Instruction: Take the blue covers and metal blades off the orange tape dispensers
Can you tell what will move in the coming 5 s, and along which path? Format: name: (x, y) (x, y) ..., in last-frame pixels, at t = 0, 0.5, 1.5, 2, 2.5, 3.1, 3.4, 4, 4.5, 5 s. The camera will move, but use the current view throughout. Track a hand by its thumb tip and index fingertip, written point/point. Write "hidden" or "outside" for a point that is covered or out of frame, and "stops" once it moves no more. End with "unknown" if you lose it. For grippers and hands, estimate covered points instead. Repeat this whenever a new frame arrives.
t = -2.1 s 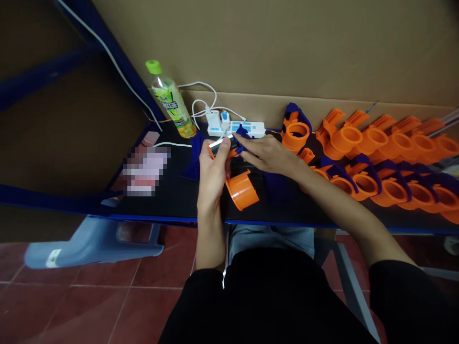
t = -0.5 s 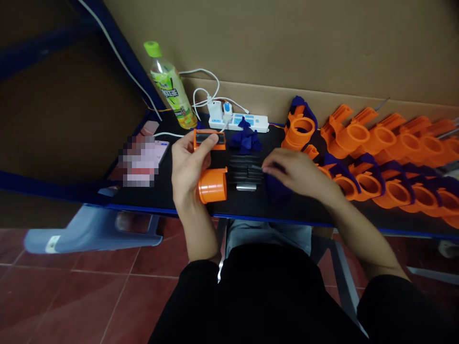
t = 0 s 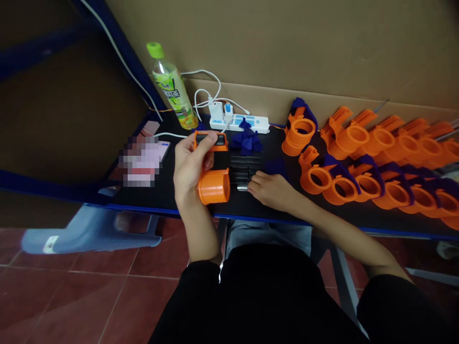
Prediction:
orange tape dispenser: (212, 178) (227, 187) (216, 163) (361, 94) (326, 136) (325, 139) stops
orange tape dispenser: (300, 132) (300, 132) (300, 132) (300, 132) (300, 132) (300, 132) (302, 124) (250, 174) (240, 164) (239, 159)
long blue cover: (308, 114) (308, 114) (308, 114) (308, 114) (308, 114) (308, 114) (305, 102) (246, 135) (279, 153) (278, 177)
small blue cover: (298, 105) (298, 105) (298, 105) (298, 105) (298, 105) (298, 105) (298, 100) (232, 131) (214, 128) (213, 125)
black plastic insert: (215, 140) (239, 152) (251, 163) (251, 159) (251, 159) (251, 159) hidden hidden hidden hidden
left hand: (217, 132)/(216, 139) (253, 155)/(245, 156) (200, 118)/(202, 129) (228, 125)/(235, 119) (241, 135)/(249, 132) (241, 136)/(251, 137) (240, 135)/(249, 136) (241, 125)/(246, 127) (220, 121)/(232, 129) (194, 113)/(227, 120)
right hand: (252, 188)/(254, 191) (243, 160)/(238, 148) (252, 174)/(242, 160) (324, 128)/(340, 93) (318, 144)/(322, 129) unknown

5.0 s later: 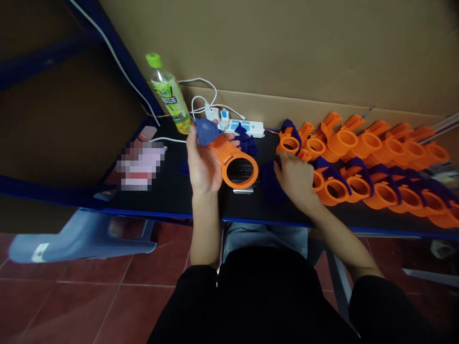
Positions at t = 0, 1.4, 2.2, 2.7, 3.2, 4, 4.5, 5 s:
orange tape dispenser: (233, 162) (224, 180) (224, 188) (212, 181) (209, 179) (213, 184) (202, 173) (204, 168)
small blue cover: (207, 131) (244, 135) (242, 138) (242, 138) (242, 138) hidden hidden hidden
serrated metal blade: hidden (209, 138) (238, 149) (244, 194) (240, 190) stops
black plastic insert: hidden (220, 143) (235, 155) (210, 142) (204, 140) (238, 150) (238, 163) (241, 162)
left hand: (190, 119)/(222, 125) (218, 132)/(208, 149) (251, 157)/(234, 161) (208, 132)/(200, 147) (202, 131)/(196, 146) (227, 141)/(218, 148) (186, 132)/(184, 140) (174, 124)/(186, 130)
right hand: (274, 159)/(273, 156) (253, 133)/(241, 126) (245, 152)/(248, 155) (249, 196)/(252, 198) (242, 193)/(244, 194) (237, 156)/(231, 144) (237, 172)/(235, 169) (235, 166)/(219, 153)

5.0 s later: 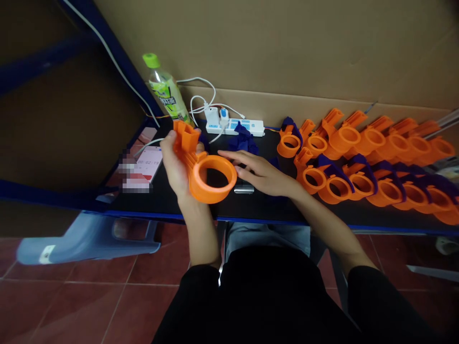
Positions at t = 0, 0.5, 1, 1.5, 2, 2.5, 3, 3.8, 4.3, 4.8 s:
orange tape dispenser: (204, 169) (310, 118) (318, 130) (316, 130) (320, 132) stops
orange tape dispenser: (288, 142) (288, 142) (288, 142) (288, 142) (288, 142) (291, 121) (237, 165) (228, 164) (232, 162) (230, 178)
long blue cover: (296, 132) (296, 132) (296, 132) (296, 132) (281, 132) (259, 133) (227, 134) (273, 168) (273, 178) (273, 186)
small blue cover: (287, 123) (287, 123) (287, 123) (287, 123) (289, 123) (292, 91) (215, 129) (197, 130) (208, 128) (232, 139)
left hand: (173, 126)/(185, 131) (199, 127)/(207, 125) (210, 132)/(216, 130) (211, 132)/(217, 132) (212, 132)/(218, 132) (217, 133)/(224, 134) (216, 128)/(225, 134) (195, 124)/(213, 127) (187, 119)/(211, 124) (220, 126)/(223, 144)
right hand: (235, 167)/(219, 153) (298, 142)/(308, 112) (312, 142)/(327, 122) (309, 144)/(326, 120) (296, 126)/(300, 119) (299, 96)/(301, 97) (231, 138)/(224, 137) (275, 151)/(271, 146) (273, 156)/(276, 156) (232, 146)/(225, 122)

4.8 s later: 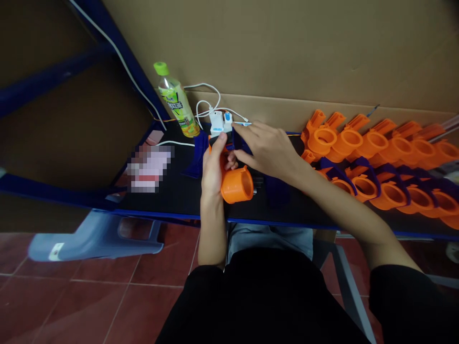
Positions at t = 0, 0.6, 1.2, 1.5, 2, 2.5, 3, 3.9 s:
orange tape dispenser: (233, 179) (226, 180) (227, 186) (228, 187) (215, 175) (216, 174) (226, 185) (219, 174)
small blue cover: (236, 141) (245, 140) (244, 140) (243, 141) (243, 141) (243, 141) hidden hidden
serrated metal blade: (219, 135) (215, 136) (233, 144) (253, 151) (244, 193) (247, 191) stops
black plastic insert: (224, 140) (223, 142) (234, 151) (238, 152) (206, 136) (203, 135) (248, 154) (248, 162)
left hand: (225, 129)/(227, 146) (222, 136)/(219, 149) (245, 152)/(237, 154) (251, 153)/(236, 159) (201, 128)/(207, 145) (196, 129)/(204, 143) (239, 144)/(230, 154) (203, 134)/(209, 148)
right hand: (236, 149)/(230, 126) (251, 134)/(244, 130) (237, 144)/(241, 146) (263, 153)/(268, 157) (246, 194)/(246, 200) (246, 184)/(252, 184) (254, 158)/(251, 150) (253, 161)/(250, 162)

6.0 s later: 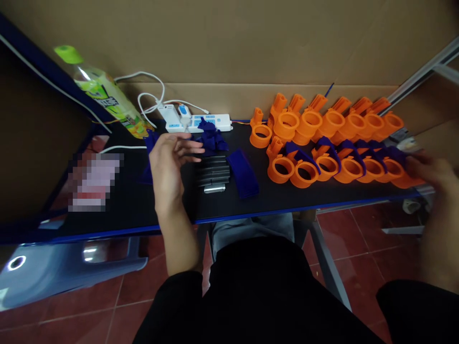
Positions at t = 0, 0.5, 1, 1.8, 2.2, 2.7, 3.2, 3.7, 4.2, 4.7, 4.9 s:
orange tape dispenser: hidden hidden (334, 170) (213, 184) (208, 184) hidden (140, 165) (151, 186) (145, 204) (158, 185) (172, 188)
long blue cover: hidden hidden (344, 149) (227, 150) (234, 155) (243, 160) (240, 170) (239, 181) stops
small blue cover: hidden hidden (360, 129) (213, 142) (211, 141) (146, 132) (144, 129) (198, 136) (201, 137) (208, 132) (207, 133)
black plastic insert: hidden hidden (332, 130) hidden hidden hidden hidden (183, 136) (185, 146) (184, 144) (191, 147)
left hand: (176, 134)/(190, 138) (179, 134)/(193, 139) (211, 146)/(228, 149) (215, 141)/(214, 150) (212, 140)/(217, 147) (143, 126)/(177, 135) (83, 134)/(157, 133) (164, 125)/(182, 138) (171, 130)/(187, 150) (186, 138)/(187, 144) (201, 147)/(195, 148)

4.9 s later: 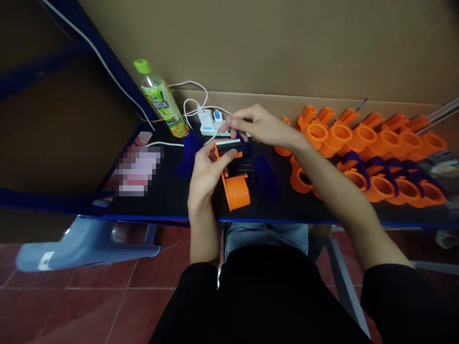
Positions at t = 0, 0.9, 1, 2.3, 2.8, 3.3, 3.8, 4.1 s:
orange tape dispenser: (234, 183) (207, 184) (207, 184) (208, 177) (191, 172) (203, 171) (223, 166) (222, 167)
serrated metal blade: (228, 142) (236, 189) (234, 189) (239, 190) (239, 190) hidden hidden hidden
black plastic insert: (229, 149) (203, 142) (202, 141) (223, 141) (235, 160) hidden hidden hidden
left hand: (239, 150)/(232, 150) (204, 137)/(204, 148) (203, 136)/(203, 147) (202, 139)/(197, 143) (160, 136)/(168, 142) (176, 130)/(180, 139) (191, 134)/(189, 132) (191, 133)/(191, 133)
right hand: (228, 126)/(227, 133) (240, 191)/(244, 193) (239, 191)/(243, 193) (229, 147)/(225, 142) (234, 162)/(232, 162) (219, 193)/(192, 156) (238, 190)/(218, 155) (234, 191)/(220, 155)

